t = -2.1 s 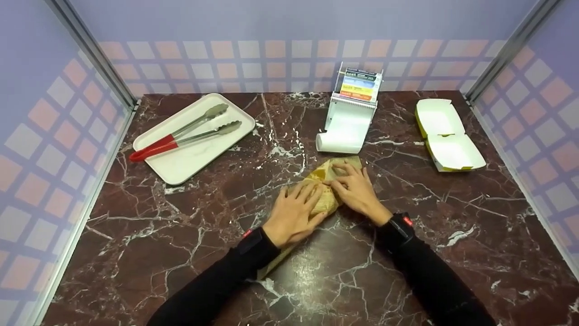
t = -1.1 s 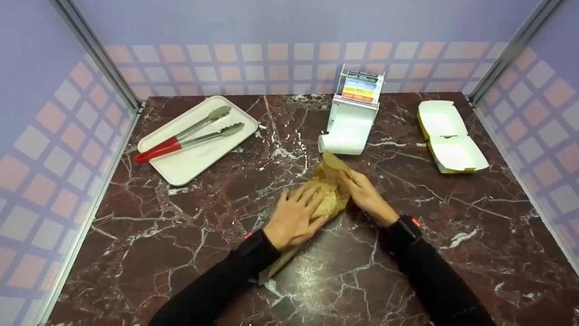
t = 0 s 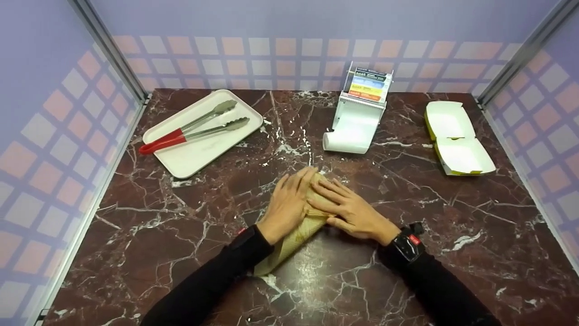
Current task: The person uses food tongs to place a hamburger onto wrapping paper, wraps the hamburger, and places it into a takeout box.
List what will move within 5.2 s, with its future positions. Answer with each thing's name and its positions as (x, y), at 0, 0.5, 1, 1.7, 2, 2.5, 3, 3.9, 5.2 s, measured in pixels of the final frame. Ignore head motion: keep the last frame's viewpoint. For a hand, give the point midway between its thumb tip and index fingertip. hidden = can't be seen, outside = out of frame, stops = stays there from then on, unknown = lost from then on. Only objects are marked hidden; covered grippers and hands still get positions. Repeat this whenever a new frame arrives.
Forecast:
hamburger in brown wrapping paper: (309, 206) (306, 208) (304, 208) (307, 206) (306, 206) (309, 200) (313, 198) (314, 194) (317, 200)
left hand: (304, 183) (309, 200) (285, 201) (288, 203) (291, 202) (294, 205) (302, 182) (314, 171) (321, 175)
right hand: (314, 205) (310, 204) (312, 205) (304, 215) (300, 219) (311, 212) (320, 195) (323, 192) (312, 201)

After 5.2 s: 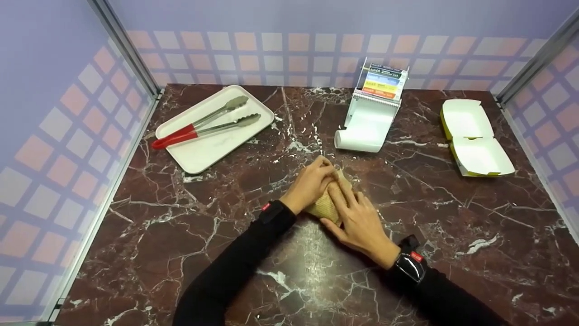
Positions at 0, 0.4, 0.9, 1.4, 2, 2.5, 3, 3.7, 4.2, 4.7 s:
left hand: (332, 174) (331, 175) (329, 174) (331, 179) (324, 198) stops

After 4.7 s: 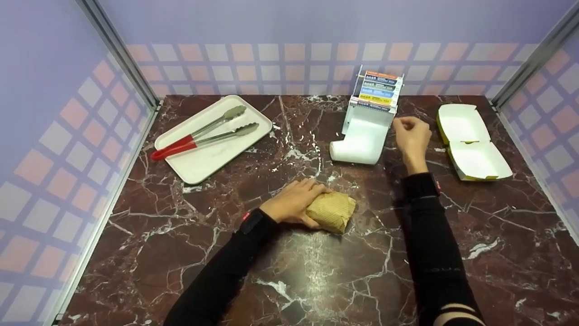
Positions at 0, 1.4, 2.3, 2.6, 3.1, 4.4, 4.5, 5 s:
dark blue label sticker: (374, 106) (341, 178) (336, 179) (336, 179) (334, 182) (339, 190) (339, 191) (343, 202)
left hand: (321, 207) (323, 206) (324, 205) (324, 205) (323, 206) (320, 190) (320, 191) (323, 195)
right hand: (388, 119) (342, 168) (335, 175) (334, 177) (335, 179) (327, 179) (325, 183) (322, 198)

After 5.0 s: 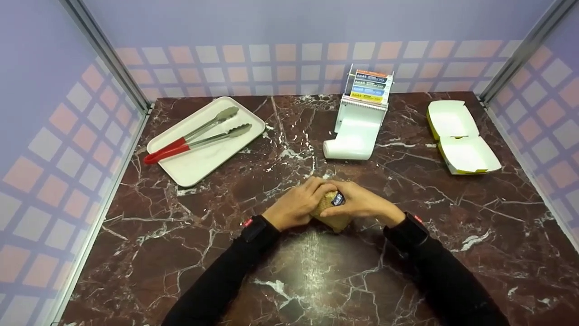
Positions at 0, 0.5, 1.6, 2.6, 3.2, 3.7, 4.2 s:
hamburger in brown wrapping paper: (332, 209) (332, 210) (322, 192) (321, 192) (320, 192) (319, 192) (307, 167)
yellow and white clamshell takeout box: (461, 139) (461, 139) (461, 139) (460, 139) (443, 170) (443, 194) (367, 212)
dark blue label sticker: (337, 199) (337, 200) (317, 177) (316, 177) (316, 177) (316, 177) (301, 153)
left hand: (318, 193) (319, 194) (313, 190) (312, 191) (312, 191) (312, 191) (299, 169)
right hand: (317, 197) (317, 195) (326, 177) (474, 147) (482, 156) (430, 176) (353, 203)

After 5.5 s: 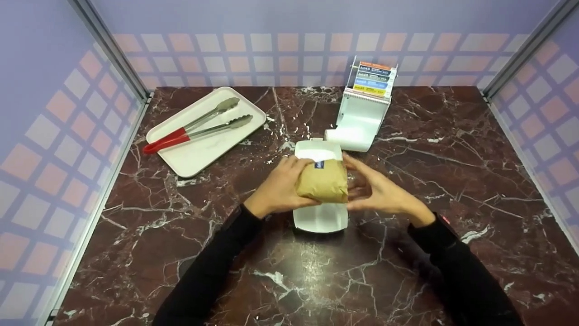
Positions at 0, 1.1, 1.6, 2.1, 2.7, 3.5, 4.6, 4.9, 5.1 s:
hamburger in brown wrapping paper: (322, 180) (323, 205) stops
yellow and white clamshell takeout box: (320, 203) (320, 203) (320, 203) (322, 182) (321, 185) (321, 186) (324, 183) stops
dark blue label sticker: (319, 165) (322, 188) stops
left hand: (312, 180) (306, 198) (305, 197) (302, 201) (305, 206) (306, 208) (304, 197) (296, 182) (295, 180)
right hand: (339, 177) (337, 202) (335, 202) (334, 200) (336, 200) (333, 195) stops

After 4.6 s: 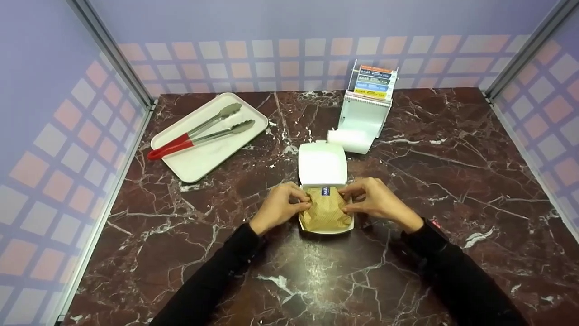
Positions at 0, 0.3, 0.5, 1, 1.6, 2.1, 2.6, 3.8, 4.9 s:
yellow and white clamshell takeout box: (324, 186) (324, 186) (323, 185) (325, 186) (328, 201) (326, 202) (326, 202) (328, 204) (327, 190)
left hand: (306, 201) (299, 186) (298, 183) (299, 179) (305, 198) (305, 201) (304, 202) (308, 206) (309, 187)
right hand: (339, 197) (339, 196) (339, 195) (341, 182) (341, 190) (339, 200) (340, 202) (339, 205) (342, 184)

